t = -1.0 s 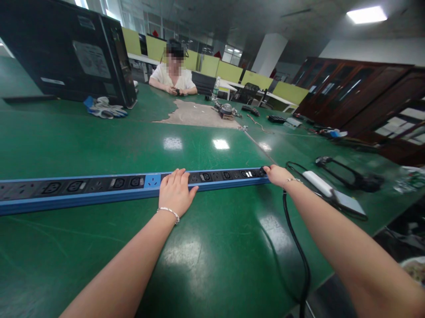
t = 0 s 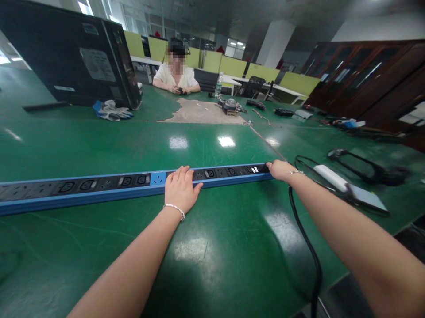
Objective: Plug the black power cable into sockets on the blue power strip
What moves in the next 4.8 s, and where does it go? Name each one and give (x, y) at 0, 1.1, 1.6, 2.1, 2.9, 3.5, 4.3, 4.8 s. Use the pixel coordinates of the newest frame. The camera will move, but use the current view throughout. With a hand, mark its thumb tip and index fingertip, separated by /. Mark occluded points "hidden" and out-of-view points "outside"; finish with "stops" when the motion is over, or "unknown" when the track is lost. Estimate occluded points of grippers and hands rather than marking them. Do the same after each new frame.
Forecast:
black power cable with plug: (305, 235) (300, 235) (305, 232) (327, 231) (315, 233) (313, 232) (307, 230) (307, 233)
right hand: (267, 165)/(271, 170) (269, 165)/(273, 171) (269, 165)/(274, 171) (294, 148)/(297, 157) (279, 163)/(283, 168) (275, 165)/(279, 170) stops

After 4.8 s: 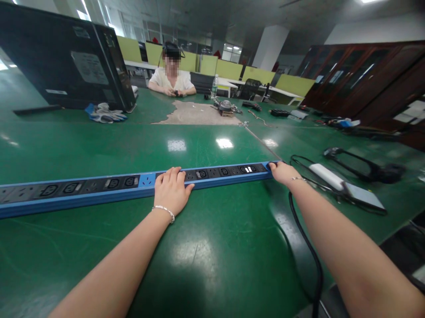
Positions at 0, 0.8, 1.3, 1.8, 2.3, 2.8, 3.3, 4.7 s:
black power cable with plug: (303, 234) (302, 241) (298, 239) (295, 238) (293, 237) (290, 234) (291, 236) (276, 242)
left hand: (191, 184)/(186, 174) (192, 184)/(186, 174) (191, 184)/(186, 174) (192, 185)/(193, 174) (193, 185)/(195, 175) stops

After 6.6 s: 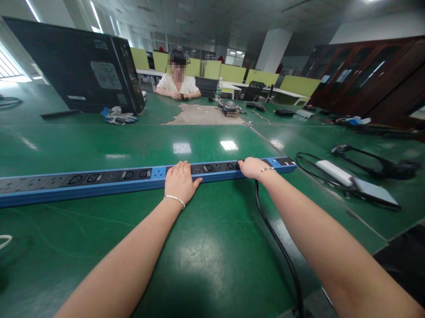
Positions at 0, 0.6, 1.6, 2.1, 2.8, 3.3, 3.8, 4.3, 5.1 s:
black power cable with plug: (271, 230) (257, 232) (234, 232) (234, 234) (229, 232) (227, 238) (220, 235) (215, 232) (215, 234)
left hand: (199, 178)/(190, 164) (199, 178)/(191, 166) (198, 179)/(191, 167) (199, 179)/(191, 166) (198, 179)/(191, 167) (197, 178)/(191, 167) (196, 179)/(196, 160) (193, 175)/(198, 161) (202, 165)/(199, 163)
right hand: (238, 162)/(243, 169) (228, 155)/(231, 170) (198, 164)/(202, 169) (198, 167)/(204, 175) (193, 164)/(200, 171) (192, 171)/(194, 173) (193, 166)/(200, 178) (213, 163)/(210, 163) (212, 166)/(207, 163)

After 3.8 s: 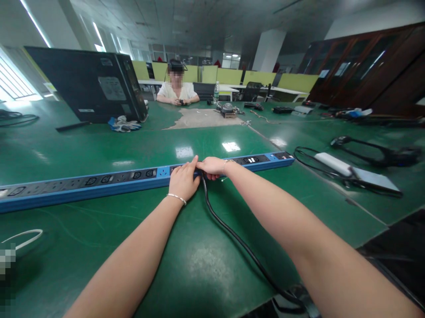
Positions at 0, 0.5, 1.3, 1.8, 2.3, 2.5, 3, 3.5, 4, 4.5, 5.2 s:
black power cable with plug: (224, 226) (219, 223) (219, 225) (218, 225) (190, 213) (148, 242) (157, 240) (163, 239) (162, 239) (167, 240) (172, 231)
left hand: (198, 176)/(198, 158) (195, 172)/(199, 160) (203, 163)/(200, 161) (202, 164)/(199, 162) (176, 133)/(172, 130) (153, 157)/(151, 158) (164, 163)/(160, 165) (163, 165)/(158, 166) (164, 167)/(160, 167) (166, 167)/(160, 168) (161, 146)/(152, 146)
right hand: (195, 164)/(202, 175) (214, 160)/(210, 161) (213, 163)/(208, 161) (213, 163)/(209, 162) (213, 163)/(209, 162) (214, 163)/(209, 162) (214, 163)/(209, 162) (214, 163)/(209, 162) (214, 163)/(209, 162) (214, 163)/(209, 162) (196, 175)/(192, 166)

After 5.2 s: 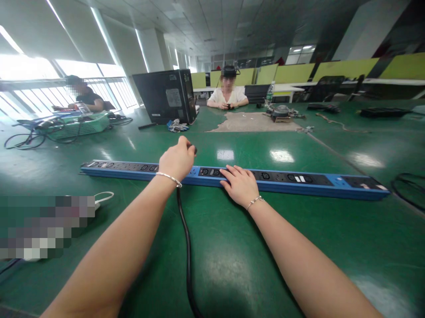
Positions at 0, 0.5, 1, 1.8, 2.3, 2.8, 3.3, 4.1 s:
black power cable with plug: (187, 230) (151, 237) (150, 238) (153, 241) (155, 246) (158, 257) (157, 254) (176, 242)
left hand: (193, 148)/(187, 147) (161, 162)/(155, 165) (162, 164)/(157, 165) (164, 165)/(157, 165) (163, 165)/(157, 166) (163, 166)/(157, 164) (163, 165)/(157, 165) (194, 165)/(189, 173)

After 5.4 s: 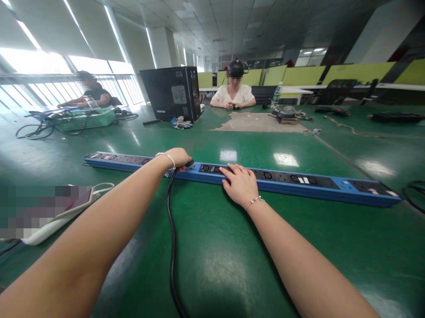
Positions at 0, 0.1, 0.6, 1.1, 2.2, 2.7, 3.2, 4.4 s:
black power cable with plug: (173, 237) (174, 237) (174, 236) (176, 239) (185, 235) (205, 240) (212, 241) (216, 238)
left hand: (192, 161)/(186, 169) (192, 161)/(185, 169) (195, 164)/(189, 170) (196, 166)/(191, 174) (204, 146)/(198, 155) (231, 166)/(226, 173) (232, 169)/(231, 173) (221, 171)/(217, 164)
right hand: (224, 180)/(220, 170) (225, 180)/(220, 170) (224, 180)/(220, 170) (224, 180)/(220, 170) (238, 184)/(245, 168) (238, 184)/(245, 168) stops

